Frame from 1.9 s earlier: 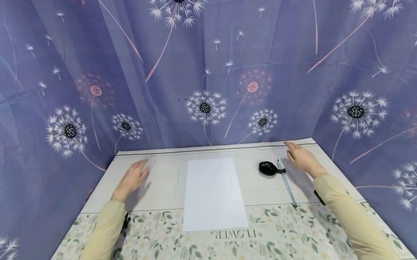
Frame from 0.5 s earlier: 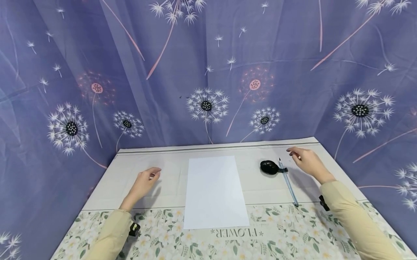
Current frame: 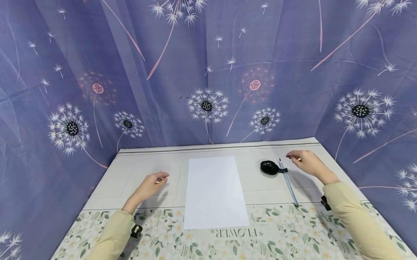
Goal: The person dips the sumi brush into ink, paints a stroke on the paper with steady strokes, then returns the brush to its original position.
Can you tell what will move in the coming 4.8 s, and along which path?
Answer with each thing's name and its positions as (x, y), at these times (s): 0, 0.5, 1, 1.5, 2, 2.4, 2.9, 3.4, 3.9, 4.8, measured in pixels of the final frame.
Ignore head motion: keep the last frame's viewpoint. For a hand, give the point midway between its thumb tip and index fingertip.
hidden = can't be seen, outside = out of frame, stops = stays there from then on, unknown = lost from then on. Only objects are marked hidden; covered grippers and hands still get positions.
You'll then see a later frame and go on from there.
left hand: (170, 177) (176, 180) (181, 183) (185, 186) (189, 193) stops
right hand: (291, 156) (293, 161) (293, 168) (291, 174) (292, 175) (290, 176) (288, 178) (287, 180) (288, 179) (285, 174)

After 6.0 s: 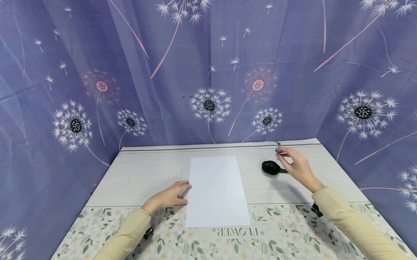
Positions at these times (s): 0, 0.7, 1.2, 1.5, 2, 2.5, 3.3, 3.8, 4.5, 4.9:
thin light-blue ink brush: (279, 151) (281, 143) (283, 144) (282, 146) (280, 150) (278, 151) (284, 149) (282, 148) (280, 147) (282, 142)
right hand: (279, 153) (281, 145) (281, 147) (281, 149) (279, 153) (277, 154) (284, 149) (282, 148) (280, 147) (281, 143)

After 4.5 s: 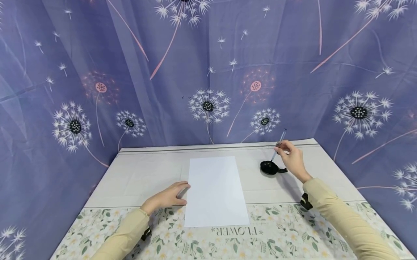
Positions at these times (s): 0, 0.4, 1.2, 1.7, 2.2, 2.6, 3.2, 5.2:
thin light-blue ink brush: (278, 147) (279, 142) (269, 141) (255, 144) (246, 143) (239, 144) (231, 143) (210, 152)
right hand: (278, 147) (279, 143) (269, 140) (256, 141) (248, 142) (241, 142) (232, 144) (211, 154)

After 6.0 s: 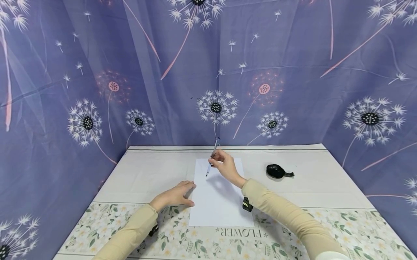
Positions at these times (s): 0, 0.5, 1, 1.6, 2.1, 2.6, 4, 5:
thin light-blue ink brush: (212, 157) (210, 159) (209, 160) (209, 161) (210, 161) (214, 160) (232, 159) (248, 150)
right hand: (212, 159) (209, 161) (210, 162) (209, 163) (210, 162) (214, 162) (232, 161) (250, 148)

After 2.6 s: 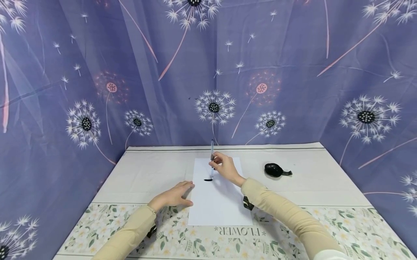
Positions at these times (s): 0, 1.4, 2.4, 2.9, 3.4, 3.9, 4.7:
thin light-blue ink brush: (212, 160) (230, 158) (245, 150) (252, 147) (252, 149) (253, 153) (254, 160)
right hand: (212, 162) (230, 160) (248, 147) (254, 146) (251, 152) (251, 156) (254, 162)

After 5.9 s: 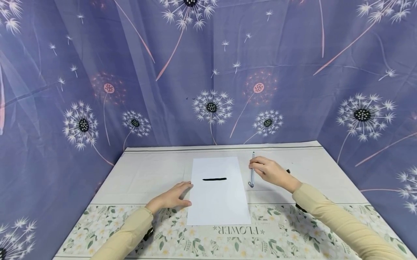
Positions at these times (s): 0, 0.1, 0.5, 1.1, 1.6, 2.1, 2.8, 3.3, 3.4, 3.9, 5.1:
thin light-blue ink brush: (253, 169) (253, 169) (259, 169) (265, 172) (270, 172) (277, 175) (283, 179) (285, 181) (286, 182) (289, 185) (291, 186)
right hand: (253, 169) (253, 168) (259, 168) (264, 171) (271, 171) (279, 173) (285, 179) (289, 181) (290, 182) (292, 184) (289, 185)

